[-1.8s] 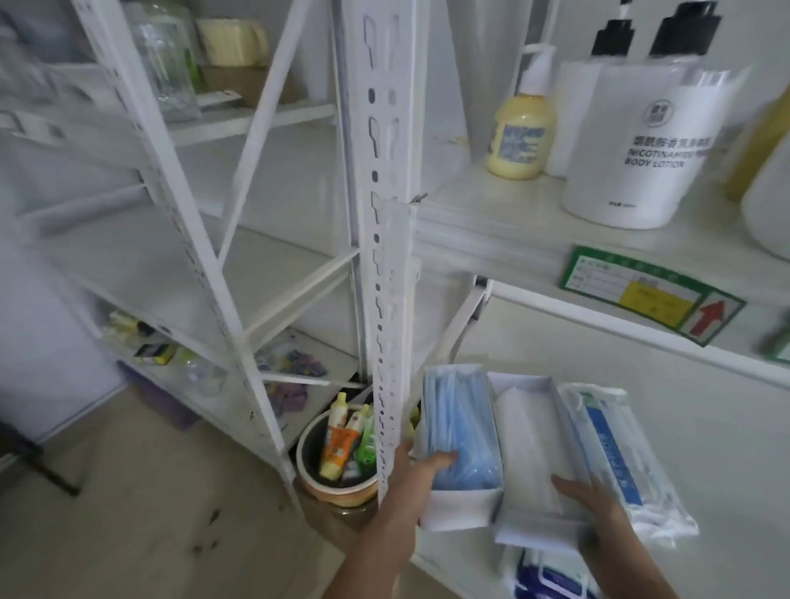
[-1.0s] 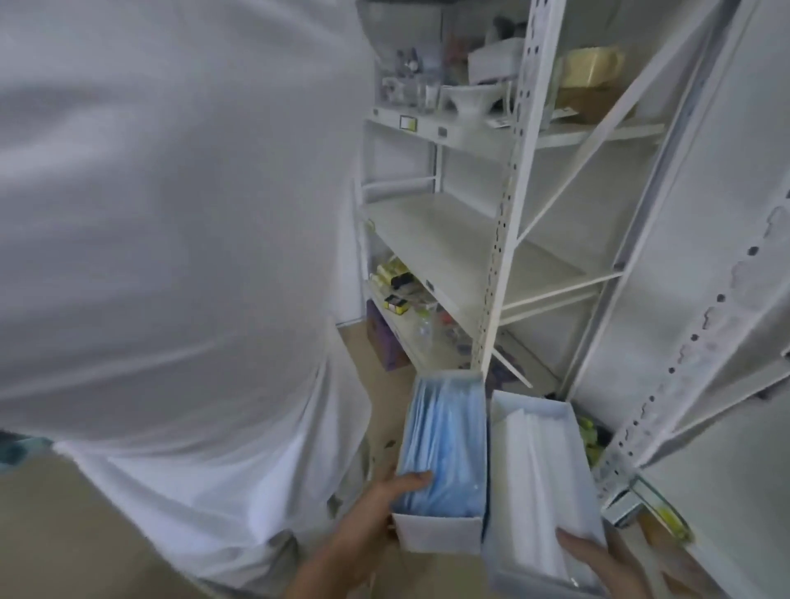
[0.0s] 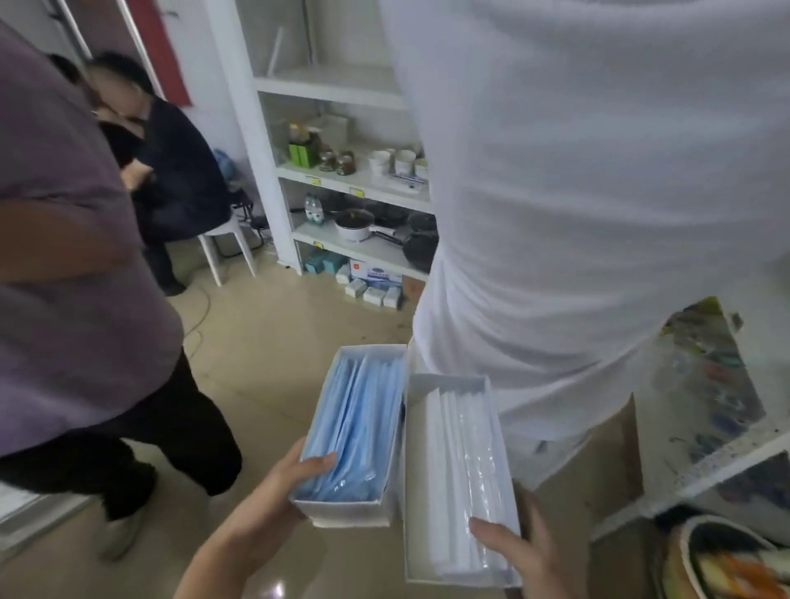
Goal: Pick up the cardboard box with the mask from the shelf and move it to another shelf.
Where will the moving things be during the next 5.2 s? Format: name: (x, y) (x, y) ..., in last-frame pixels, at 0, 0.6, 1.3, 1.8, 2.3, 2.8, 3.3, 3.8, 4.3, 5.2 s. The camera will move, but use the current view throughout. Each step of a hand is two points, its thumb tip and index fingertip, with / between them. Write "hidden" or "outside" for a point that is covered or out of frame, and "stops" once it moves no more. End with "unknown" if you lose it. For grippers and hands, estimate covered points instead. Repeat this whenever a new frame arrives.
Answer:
open box of blue masks: (354, 432) (243, 370) (252, 266) (228, 212) (234, 171) (218, 141) (228, 115) (252, 70) (273, 47) (272, 52)
open box of white masks: (457, 475) (320, 354) (313, 244) (276, 194) (276, 162) (251, 122) (256, 100) (274, 56) (289, 45) (280, 45)
left hand: (345, 463)/(352, 439) (225, 382)/(232, 373) (245, 264)/(248, 273) (218, 205)/(219, 215) (227, 163)/(227, 173) (211, 133)/(214, 144) (221, 108)/(224, 116) (244, 68)/(249, 75) (267, 48)/(273, 51) (261, 34)/(267, 37)
right hand: (463, 533)/(482, 479) (330, 373)/(346, 357) (322, 253)/(330, 253) (283, 199)/(293, 204) (281, 168)/(289, 169) (258, 130)/(262, 130) (262, 106)/(269, 113) (283, 67)/(289, 68) (298, 51)/(305, 56) (291, 37)/(305, 61)

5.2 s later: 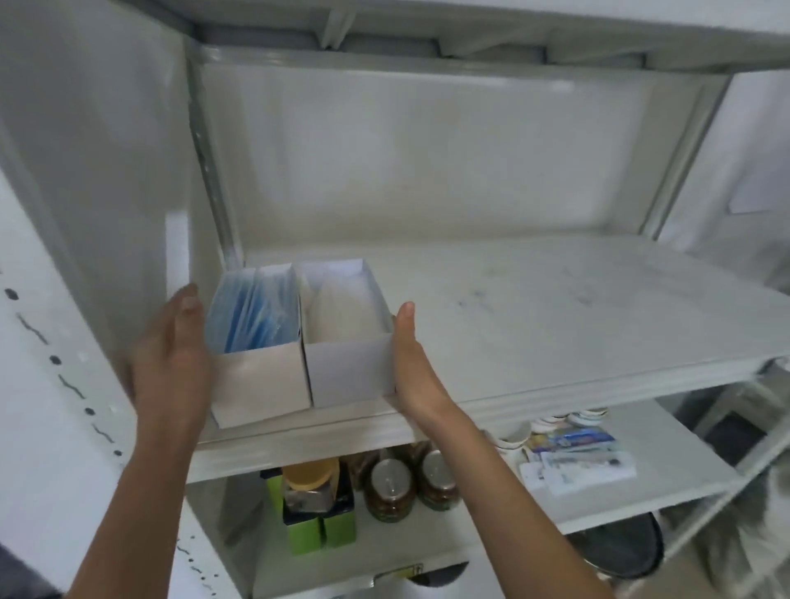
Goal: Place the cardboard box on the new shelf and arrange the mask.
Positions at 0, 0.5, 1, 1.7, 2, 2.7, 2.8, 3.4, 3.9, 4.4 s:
open box of blue masks: (257, 342) (285, 376) stops
left hand: (192, 299)/(202, 289) (573, 384)/(594, 377) outside unknown
right hand: (404, 298)/(368, 323) (663, 436)/(663, 413) outside unknown

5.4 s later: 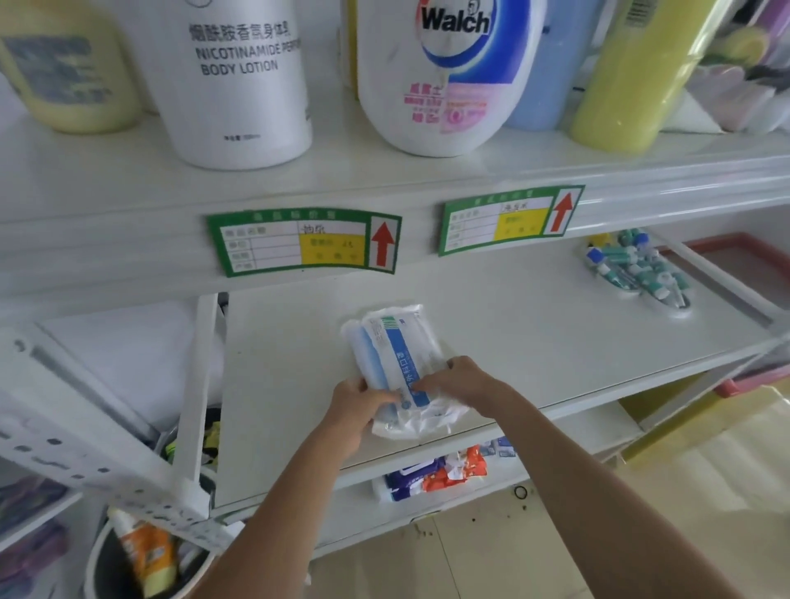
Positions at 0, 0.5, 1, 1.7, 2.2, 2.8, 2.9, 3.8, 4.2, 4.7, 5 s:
white mask packet with blue stripe: (405, 367) (491, 377) (700, 538) hidden hidden hidden hidden hidden hidden hidden hidden
clear packet of blue masks: (365, 361) (426, 358) (596, 450) hidden hidden hidden hidden hidden hidden hidden hidden
left hand: (401, 403)/(391, 389) (433, 382)/(419, 360) (588, 486)/(583, 451) unknown
right hand: (413, 387)/(429, 379) (482, 399)/(492, 389) (663, 559)/(691, 549) unknown

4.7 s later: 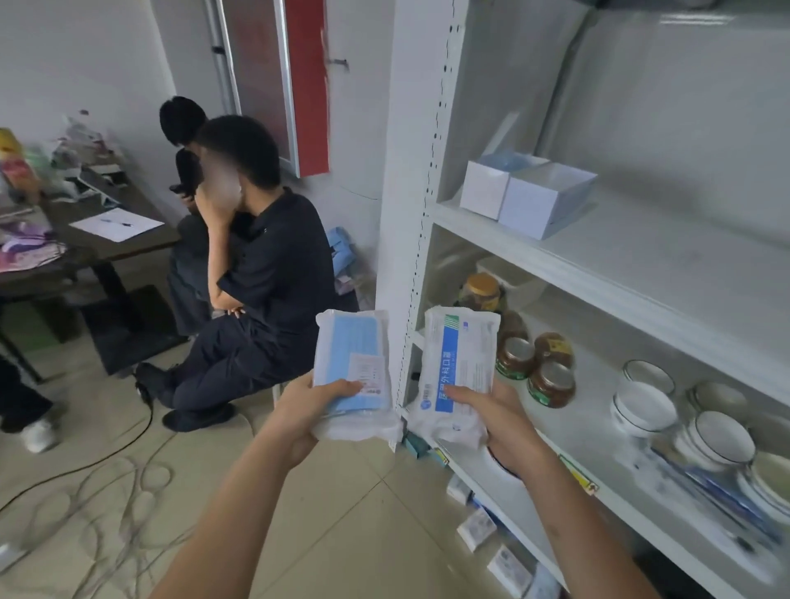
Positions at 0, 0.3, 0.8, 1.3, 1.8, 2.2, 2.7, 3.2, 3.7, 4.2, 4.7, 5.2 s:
open box of blue masks: (492, 183) (492, 183) (492, 183) (492, 183) (492, 183) (492, 183) (498, 167) (491, 168) (494, 182) (496, 186) (497, 175) (493, 174)
open box of white masks: (547, 199) (547, 199) (547, 199) (547, 199) (547, 199) (547, 199) (547, 199) (537, 186) (533, 176) stops
white mask packet with blue stripe: (454, 374) (467, 289) (576, 193) (520, 169) (520, 169) (520, 169) (520, 169) hidden hidden hidden hidden hidden
clear packet of blue masks: (354, 374) (364, 290) (476, 182) (563, 171) (592, 206) (597, 230) (580, 211) (550, 164) stops
left hand: (362, 391)/(352, 378) (365, 306)/(363, 302) (470, 205)/(478, 204) (566, 200)/(567, 192) (559, 212)/(565, 212) (502, 137)/(510, 134) (497, 163)/(501, 169) (492, 158)/(488, 167) (498, 163)/(499, 168) (504, 183)/(499, 164) (506, 148)/(507, 148) (495, 152)/(493, 174)
right hand: (444, 395)/(448, 375) (464, 322)/(476, 308) (585, 230)/(597, 225) (629, 203)/(622, 235) (625, 228)/(618, 240) (621, 220)/(635, 231) (576, 228)/(604, 229) (549, 170)/(558, 165) (508, 165)/(511, 163) (541, 177)/(526, 174) (522, 162)/(526, 153) (507, 163)/(513, 170)

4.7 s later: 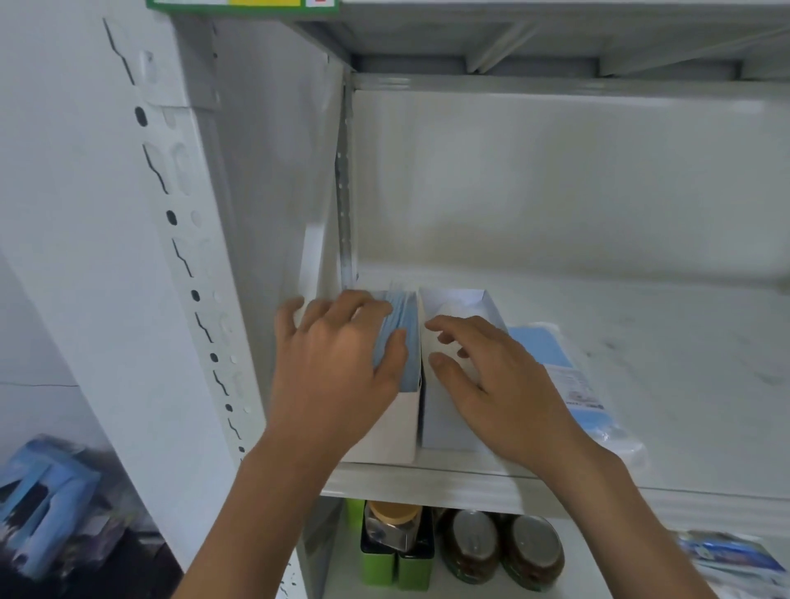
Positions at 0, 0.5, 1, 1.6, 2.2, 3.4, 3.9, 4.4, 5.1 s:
open box of blue masks: (385, 373) (368, 373) (370, 371) (372, 376) (378, 371) (369, 376) (364, 373) (369, 372) (371, 373)
left hand: (393, 334)/(380, 321) (382, 355)/(374, 374) (377, 368)/(383, 358) (414, 359)/(381, 364) (395, 325)/(383, 360) (413, 354)/(409, 355) (386, 333)/(357, 370) (365, 333)/(351, 355) (367, 329)/(364, 340)
right hand: (439, 353)/(425, 325) (408, 361)/(405, 351) (414, 367)/(377, 357) (503, 339)/(477, 325) (496, 355)/(475, 347) (485, 348)/(473, 365) (483, 355)/(466, 355) (485, 352)/(466, 350) (472, 338)/(476, 342)

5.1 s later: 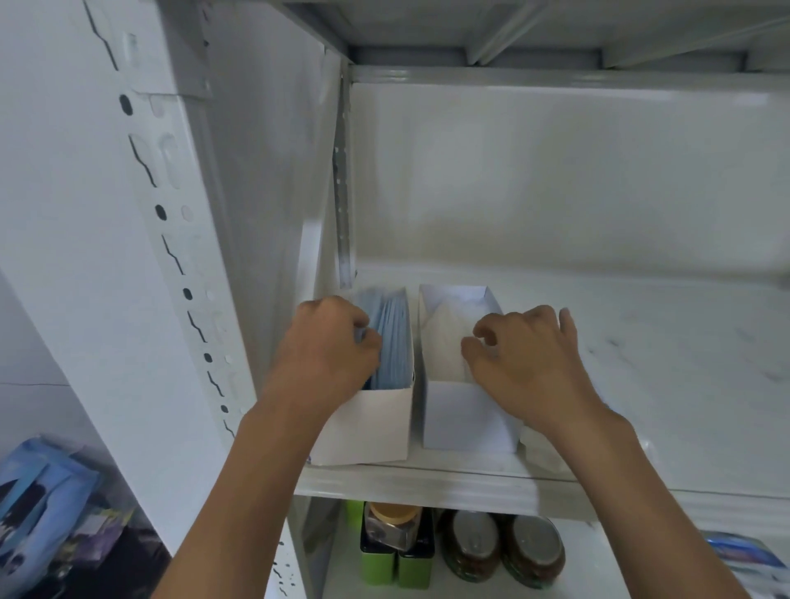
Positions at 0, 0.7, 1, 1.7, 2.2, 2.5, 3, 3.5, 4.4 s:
open box of blue masks: (370, 373) (356, 362) stops
left hand: (367, 328)/(363, 338) (435, 353)/(443, 358) (432, 351)/(442, 303) (444, 355)/(439, 366) (444, 354)/(440, 367) (438, 352)/(442, 363) (444, 356)/(447, 304) (446, 363)/(465, 342) (455, 361)/(451, 342)
right hand: (473, 337)/(477, 340) (457, 344)/(470, 313) (426, 340)/(432, 316) (477, 350)/(494, 364) (456, 352)/(478, 356) (442, 361)/(474, 362) (457, 333)/(473, 320) (496, 347)/(487, 330) (479, 336)/(477, 302)

